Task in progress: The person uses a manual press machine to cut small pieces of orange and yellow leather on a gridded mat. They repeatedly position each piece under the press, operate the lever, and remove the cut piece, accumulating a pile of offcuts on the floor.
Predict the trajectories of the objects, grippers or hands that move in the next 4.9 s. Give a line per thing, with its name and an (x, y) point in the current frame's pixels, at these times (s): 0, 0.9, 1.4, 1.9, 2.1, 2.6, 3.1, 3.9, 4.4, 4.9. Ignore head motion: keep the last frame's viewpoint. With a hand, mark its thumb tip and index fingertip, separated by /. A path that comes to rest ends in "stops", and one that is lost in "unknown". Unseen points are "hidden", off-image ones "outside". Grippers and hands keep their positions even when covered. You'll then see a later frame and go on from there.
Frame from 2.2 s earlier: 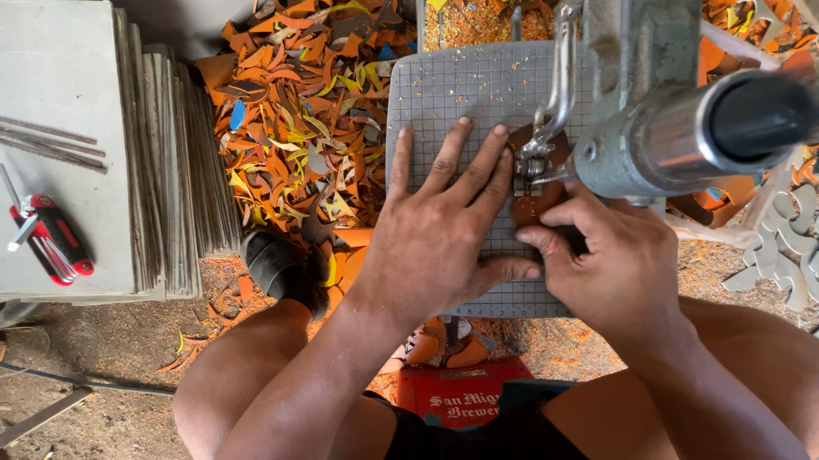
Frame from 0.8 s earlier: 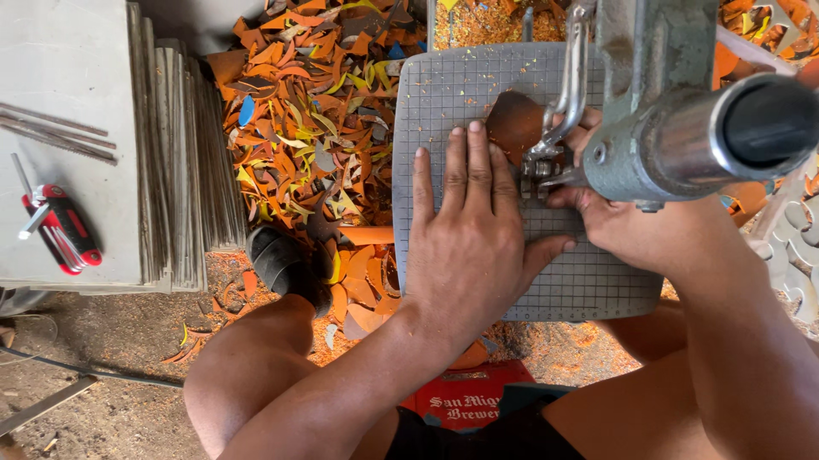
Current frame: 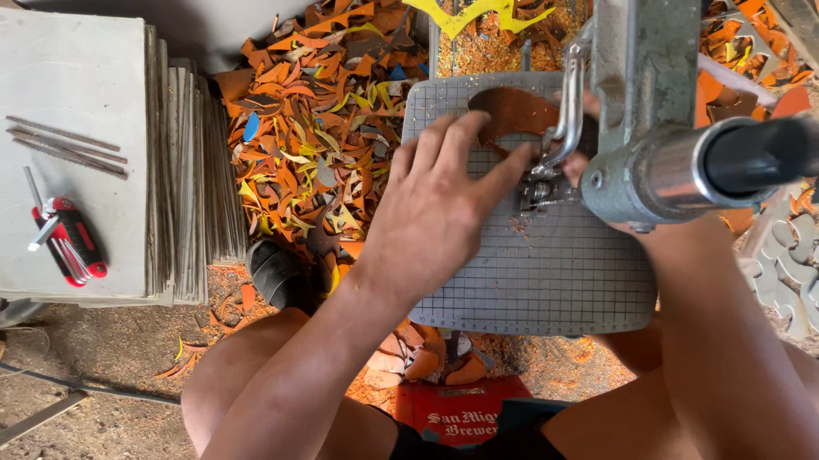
brown-orange leather piece: (522, 112) (556, 256) (537, 263) (541, 257) (540, 254) (555, 225) (542, 162) hidden hidden hidden
left hand: (465, 186)/(515, 155) (497, 311)/(490, 250) (515, 349)/(503, 271) (520, 346)/(507, 259) (521, 346)/(506, 255) (516, 347)/(511, 258) (508, 365)/(513, 273) (416, 226)/(375, 175) (422, 229)/(377, 174) (422, 217)/(371, 168)
right hand: (582, 147)/(590, 107) (574, 315)/(574, 262) (554, 329)/(563, 285) (563, 308)/(569, 268) (557, 303)/(568, 260) (564, 259)/(575, 212) (568, 234)/(582, 160) (690, 192)/(700, 168) (432, 322)/(434, 308) (405, 294)/(407, 280)

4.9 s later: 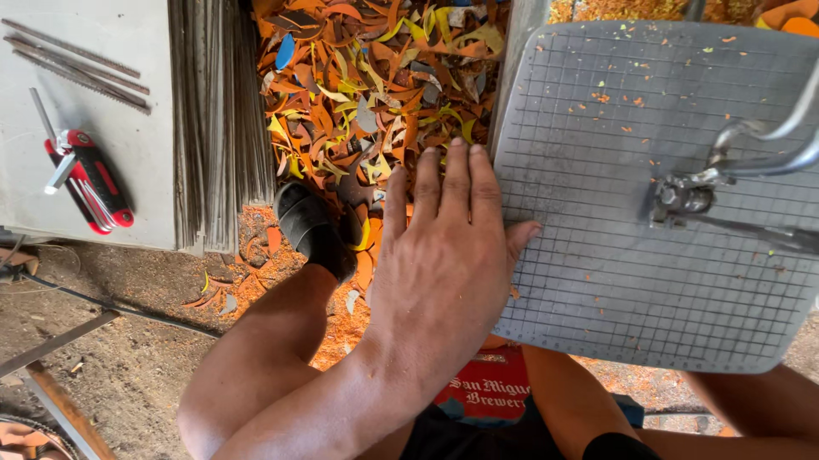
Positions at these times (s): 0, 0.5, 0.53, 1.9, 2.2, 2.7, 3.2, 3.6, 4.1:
yellow leather piece: hidden hidden hidden (705, 326) (693, 295) (689, 286) (683, 273) (686, 269) (703, 266)
left hand: (535, 225)/(472, 149) (533, 226)/(468, 150) (533, 226)/(468, 151) (641, 376)/(651, 311) (642, 363)/(648, 301) (639, 350)/(644, 288) (652, 342)/(653, 281) (668, 335)/(661, 269) (706, 327)/(684, 261)
right hand: (456, 275)/(459, 259) (451, 277)/(453, 261) (451, 278)/(452, 261) (690, 352)/(733, 312) (663, 329)/(708, 298) (666, 314)/(705, 286) (682, 304)/(704, 271) (695, 289)/(708, 265) (727, 275)/(724, 254)

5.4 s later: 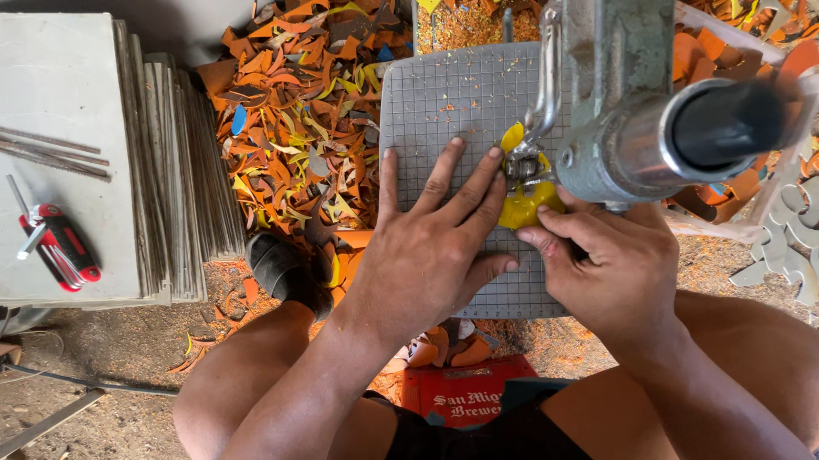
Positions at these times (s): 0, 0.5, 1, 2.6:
yellow leather piece: (526, 194) (517, 166) (508, 137) (725, 177)
left hand: (511, 267)/(501, 181) (508, 243)/(495, 167) (496, 212)/(490, 152) (411, 189)/(362, 136)
right hand: (531, 234)/(545, 215) (541, 210)/(545, 190) (545, 187)/(559, 136) unknown

